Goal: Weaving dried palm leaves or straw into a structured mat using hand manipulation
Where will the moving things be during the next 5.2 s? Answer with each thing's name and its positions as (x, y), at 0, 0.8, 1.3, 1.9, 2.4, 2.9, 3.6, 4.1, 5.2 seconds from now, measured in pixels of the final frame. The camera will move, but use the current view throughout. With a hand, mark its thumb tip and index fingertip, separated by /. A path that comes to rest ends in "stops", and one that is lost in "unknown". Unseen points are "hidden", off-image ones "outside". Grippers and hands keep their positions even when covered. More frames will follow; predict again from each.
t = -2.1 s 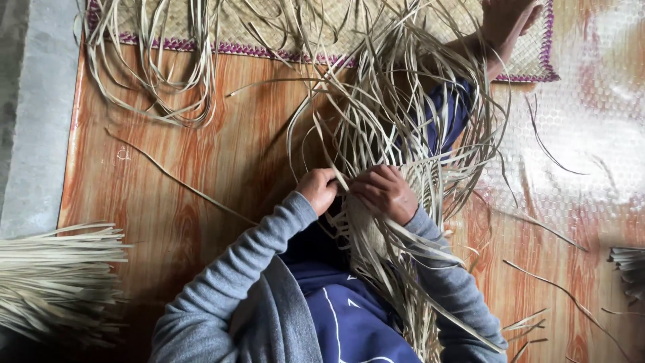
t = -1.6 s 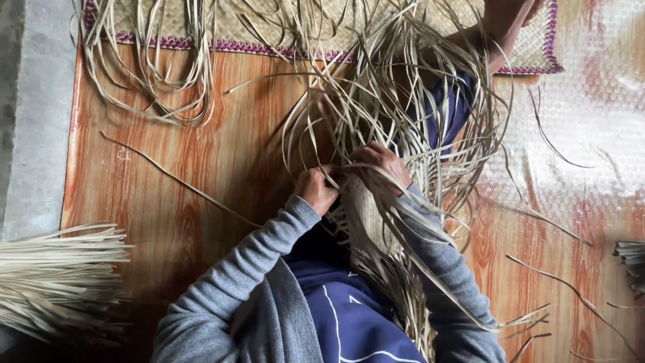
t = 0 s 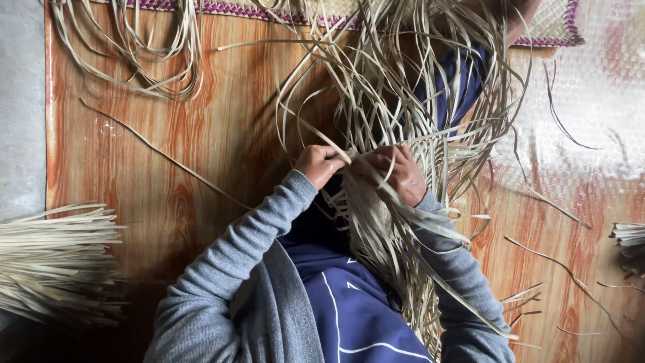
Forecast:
partly woven palm-leaf mat: (381, 200) (380, 195) (377, 197) (372, 197) (373, 196) (371, 199) (368, 204) (370, 205) (385, 202)
left hand: (348, 159)/(351, 159) (347, 156)/(348, 159) (351, 159)/(352, 160) (351, 158)/(352, 157) (353, 160)/(356, 151) (350, 163)/(354, 156) (351, 162)/(350, 164) (346, 162)/(347, 162) (376, 162)/(364, 161)
right hand: (363, 175)/(361, 168) (384, 138)/(387, 141) (370, 150)/(364, 149) (369, 157)/(370, 160) (371, 146)/(365, 147) (397, 152)/(387, 142) (371, 179)/(376, 183) (381, 174)/(381, 164) (358, 231)/(365, 213)

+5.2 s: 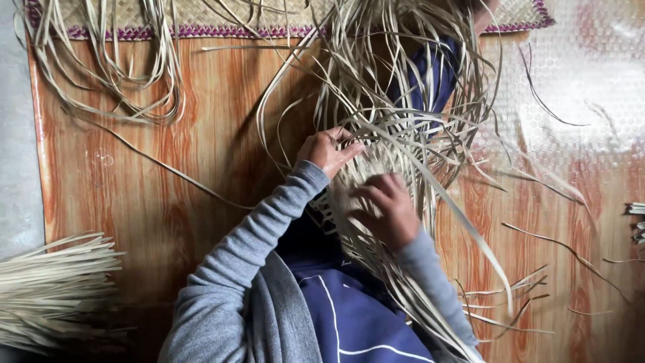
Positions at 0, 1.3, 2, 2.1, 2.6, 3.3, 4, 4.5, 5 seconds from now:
partly woven palm-leaf mat: (375, 187) (376, 178) (379, 177) (376, 177) (374, 184) (392, 174) stops
left hand: (361, 148)/(350, 148) (309, 129)/(296, 135) (329, 152)/(324, 158) (328, 151)/(323, 157) (327, 153)/(319, 159) (372, 132)/(361, 133) (385, 134)/(370, 136) (392, 131)/(383, 122) (395, 132)/(382, 115)
right hand: (351, 218)/(357, 199) (423, 258)/(424, 253) (334, 166)/(339, 163) (338, 174)/(343, 173) (426, 293)/(428, 294) (434, 130)/(435, 123) (423, 134)/(421, 133) (429, 132)/(428, 127) (426, 133)/(426, 129)

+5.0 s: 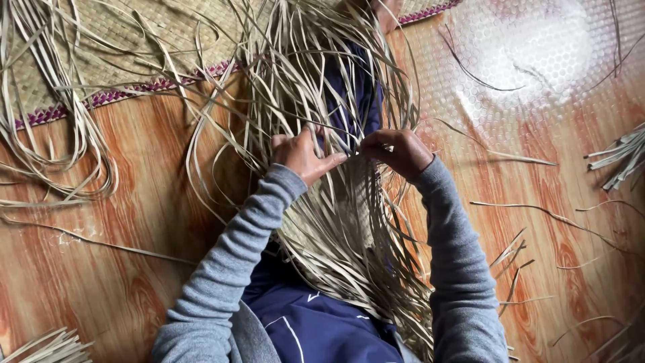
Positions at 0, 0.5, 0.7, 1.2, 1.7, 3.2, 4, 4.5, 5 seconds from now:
partly woven palm-leaf mat: (343, 200) (339, 202) (340, 202) (342, 203) (342, 203) (344, 208) stops
left hand: (334, 157)/(318, 144) (343, 163)/(335, 158) (340, 163)/(333, 164) (345, 161)/(332, 167) (342, 160)/(329, 166) (348, 160)/(338, 165) (341, 166)/(336, 165) (343, 162)/(335, 163) (349, 165)/(348, 160)
right hand: (362, 152)/(362, 147) (364, 154)/(363, 146) (362, 154)/(359, 147) (367, 152)/(369, 142) (363, 167)/(362, 150) (367, 170)/(362, 167) (358, 152)/(358, 144) (362, 162)/(363, 160) (372, 173)/(363, 172)

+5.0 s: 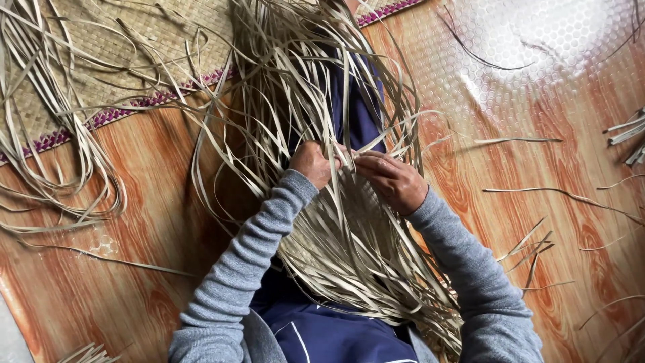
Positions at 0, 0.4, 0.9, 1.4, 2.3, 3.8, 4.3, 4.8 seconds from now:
partly woven palm-leaf mat: (341, 212) (345, 213) (348, 212) (345, 211) (353, 215) (326, 210) (326, 210) (339, 209)
left hand: (344, 162)/(343, 158) (344, 162)/(348, 157) (346, 161)/(350, 152) (357, 154)/(347, 151) (351, 152)/(348, 149) (267, 36)/(263, 47) (159, 16)/(165, 21) (183, 51)/(187, 89)
right hand: (363, 171)/(355, 170) (368, 163)/(361, 160) (353, 145)/(363, 138) (367, 188)/(367, 188) (388, 168)/(368, 160) (351, 206)/(353, 203) (422, 305)/(423, 297) (463, 328)/(444, 317)

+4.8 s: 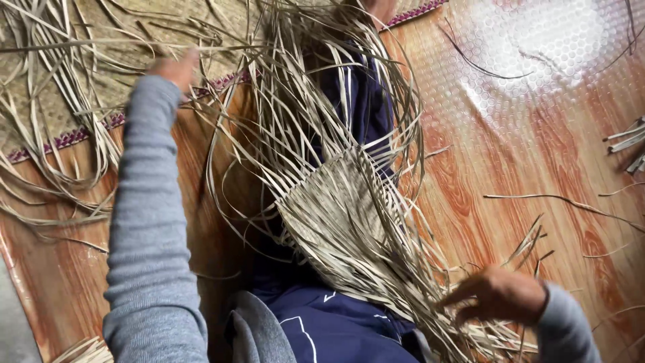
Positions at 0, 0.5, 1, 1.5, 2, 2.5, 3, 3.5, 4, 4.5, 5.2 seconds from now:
partly woven palm-leaf mat: (338, 202) (336, 192) (334, 195) (332, 196) (330, 195) (327, 199) stops
left hand: (193, 48)/(195, 84) (341, 129)/(338, 125) (345, 134)/(339, 133) (346, 136)/(338, 137) (345, 135)/(338, 141) (346, 140)/(339, 144) (339, 124)/(333, 122) (316, 159)/(299, 154) (310, 156)/(297, 152) (310, 160)/(305, 160) (320, 157)/(312, 163)
right hand: (458, 314)/(439, 304) (353, 136)/(353, 131) (349, 145)/(348, 142) (352, 149)/(354, 139) (352, 176)/(348, 172) (337, 182)/(336, 176) (343, 188)/(342, 181) (336, 157)/(336, 153) (312, 151)/(311, 144) (312, 159)/(316, 153) (334, 174)/(341, 167)

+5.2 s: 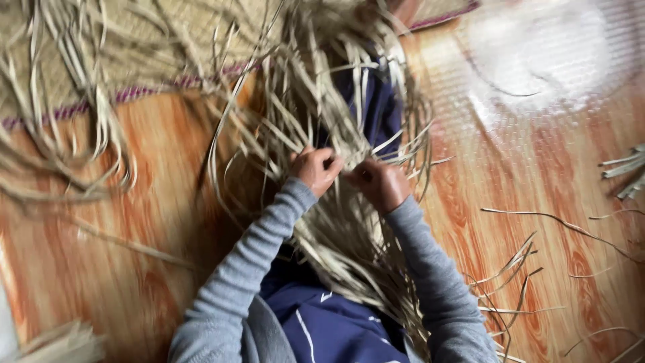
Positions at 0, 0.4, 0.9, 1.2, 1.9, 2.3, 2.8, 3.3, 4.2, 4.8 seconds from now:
partly woven palm-leaf mat: (343, 207) (350, 223) (351, 216) (349, 216) (347, 217) (350, 211) (352, 205) (348, 208) (340, 207) (336, 212)
left hand: (340, 161)/(331, 166) (338, 171)/(331, 173) (339, 171)/(338, 168) (337, 168)/(337, 165) (344, 169)/(337, 175) (345, 166)/(338, 170) (343, 170)/(338, 165) (342, 166)/(332, 167) (334, 157)/(330, 154) (207, 21)/(173, 22)
right hand: (353, 178)/(360, 173) (345, 175)/(358, 172) (349, 171)/(358, 163) (349, 169)/(354, 162) (355, 181)/(367, 175) (356, 183)/(368, 178) (342, 154)/(351, 150) (347, 165)/(358, 159) (342, 187)/(347, 170) (353, 229)/(354, 217)

